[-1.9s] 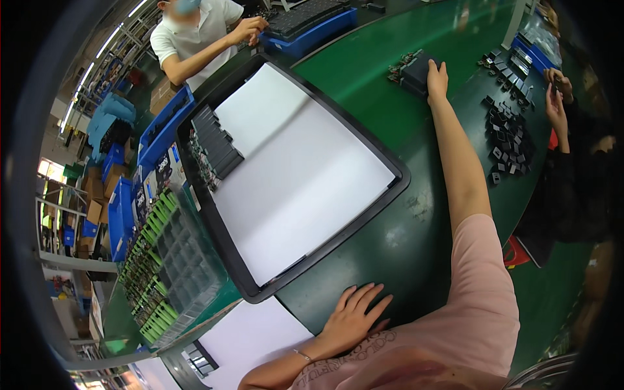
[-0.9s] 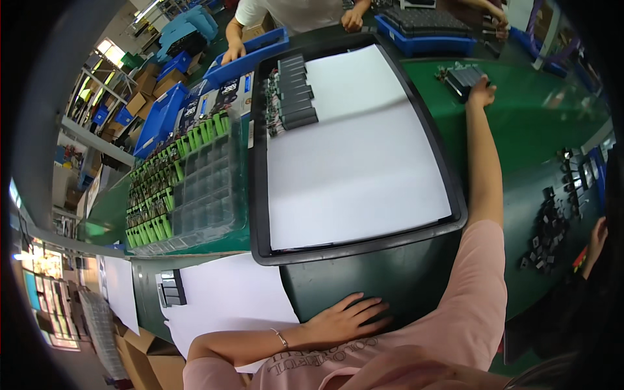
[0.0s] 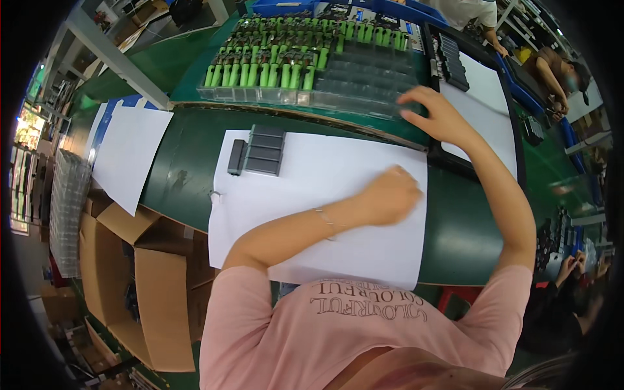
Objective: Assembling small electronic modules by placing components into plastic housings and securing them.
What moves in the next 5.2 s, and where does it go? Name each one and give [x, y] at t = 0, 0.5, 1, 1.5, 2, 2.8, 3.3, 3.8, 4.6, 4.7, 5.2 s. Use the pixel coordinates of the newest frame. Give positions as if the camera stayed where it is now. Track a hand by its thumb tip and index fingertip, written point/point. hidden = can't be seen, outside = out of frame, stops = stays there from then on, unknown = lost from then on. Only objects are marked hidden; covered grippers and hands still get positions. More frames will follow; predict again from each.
dark grey plastic housing: [268, 132] [284, 140] [300, 148] [316, 157] [350, 166] [390, 200] [388, 195] [400, 177] [471, 216] [478, 221] [478, 221]
dark grey plastic housing: [266, 142] [266, 142] [266, 142] [266, 142] [266, 142] [266, 142] [266, 142] [266, 142] [377, 170] [381, 174] [376, 178]
green battery with wired circuit board: [308, 78] [310, 77] [355, 124] [406, 192] [417, 190] [416, 185] [405, 194] [406, 169] hidden hidden hidden
left hand: [407, 209]/[409, 201] [299, 156]/[277, 123] [305, 192]/[322, 171] [317, 171]/[316, 133] [337, 178]/[349, 154] [393, 209]/[400, 186] [399, 201]/[397, 196] [395, 167]/[404, 167] [375, 182]/[373, 166] [379, 183]/[377, 166] [375, 189]/[378, 172]
right hand: [409, 115]/[406, 103] [303, 68]/[323, 77] [366, 107]/[357, 106] [415, 176]/[401, 176] [424, 176]/[415, 175] [416, 183]/[415, 173] [426, 187]/[419, 183] [396, 190]/[412, 186] [377, 100]/[383, 90] [341, 71]/[345, 64] [319, 56]/[333, 48]

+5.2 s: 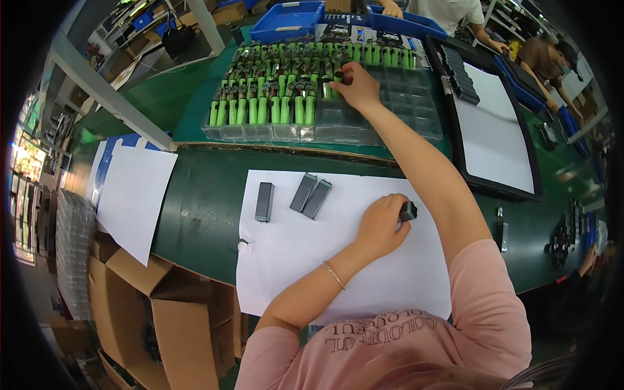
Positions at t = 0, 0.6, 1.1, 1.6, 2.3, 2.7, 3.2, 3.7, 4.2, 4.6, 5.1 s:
dark grey plastic housing: [407, 212] [416, 210] [411, 210] [432, 223] [433, 239] [427, 224] [480, 226] [503, 241] [501, 238] stops
green battery with wired circuit board: [337, 86] [448, 217] [446, 221] [480, 209] [448, 225] [429, 215] [477, 215] hidden hidden hidden hidden
left hand: [404, 222]/[406, 204] [421, 213]/[409, 203] [415, 217]/[404, 205] [432, 229]/[427, 216] [437, 226]/[440, 226] [419, 213]/[423, 223] [426, 209]/[437, 202] [483, 266]/[509, 264] [464, 254]/[478, 258] [464, 245]/[474, 241] [452, 238]/[453, 230]
right hand: [329, 83]/[342, 73] [428, 210]/[431, 189] [434, 210]/[421, 201] [478, 204]/[467, 189] [437, 229]/[431, 217] [416, 235]/[429, 215] [458, 225]/[470, 224] [491, 234]/[501, 232] [490, 234]/[501, 229] stops

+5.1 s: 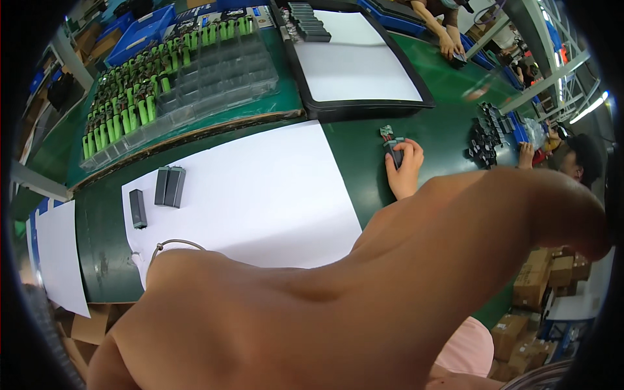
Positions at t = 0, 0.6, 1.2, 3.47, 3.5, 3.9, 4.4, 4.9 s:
dark grey plastic housing: [175, 186] [183, 184] [191, 182] [282, 196] [282, 197] [281, 198] [265, 176] [362, 156]
dark grey plastic housing: [163, 185] [163, 185] [163, 185] [163, 185] [163, 185] [163, 185] [163, 185] [187, 176]
green battery with wired circuit board: hidden hidden [197, 56] [297, 173] [297, 173] [295, 180] [266, 166] hidden
left hand: [284, 169]/[292, 162] [172, 185]/[181, 179] [194, 198]/[183, 187] [296, 182]/[300, 179] [294, 178]/[302, 179] [286, 166]/[304, 189] [270, 169]/[282, 174] [208, 171]/[183, 146]
right hand: [388, 157]/[397, 149] [349, 114]/[359, 102] [190, 60]/[204, 54] [293, 189]/[290, 167] [293, 190]/[290, 168] [291, 196]/[283, 178] [289, 183]/[293, 145] [356, 156]/[365, 151]

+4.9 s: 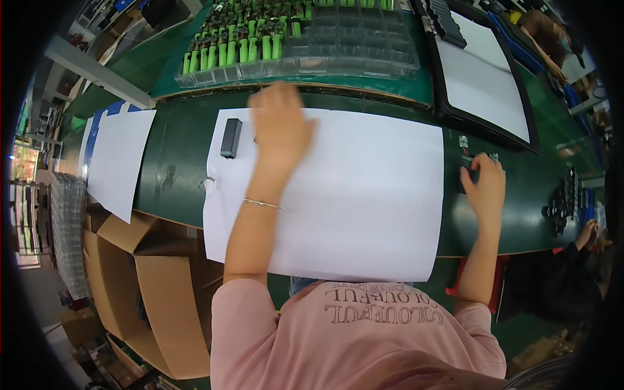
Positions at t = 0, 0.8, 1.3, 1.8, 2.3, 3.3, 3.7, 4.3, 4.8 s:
dark grey plastic housing: [470, 172] [484, 179] stops
dark grey plastic housing: [301, 122] [350, 125] [356, 126] [405, 154] [399, 164] [392, 152] [387, 151] [392, 181] [396, 163]
green battery with wired circuit board: hidden [301, 35] [379, 92] [428, 136] [425, 148] [403, 144] [399, 140] [411, 151] [414, 152]
left hand: [320, 127]/[302, 94] [364, 131]/[358, 117] [370, 137]/[368, 117] [410, 162]/[406, 145] [411, 175]/[410, 156] [402, 153]/[395, 145] [397, 152]/[391, 150] [411, 164]/[410, 174] [412, 168]/[409, 170]
right hand: [463, 169]/[473, 168] [287, 30]/[307, 28] [384, 81]/[381, 70] [433, 132]/[427, 122] [434, 155]/[420, 141] [414, 151]/[416, 149] [413, 152]/[416, 149] [415, 156]/[405, 141] [417, 154]/[407, 143]

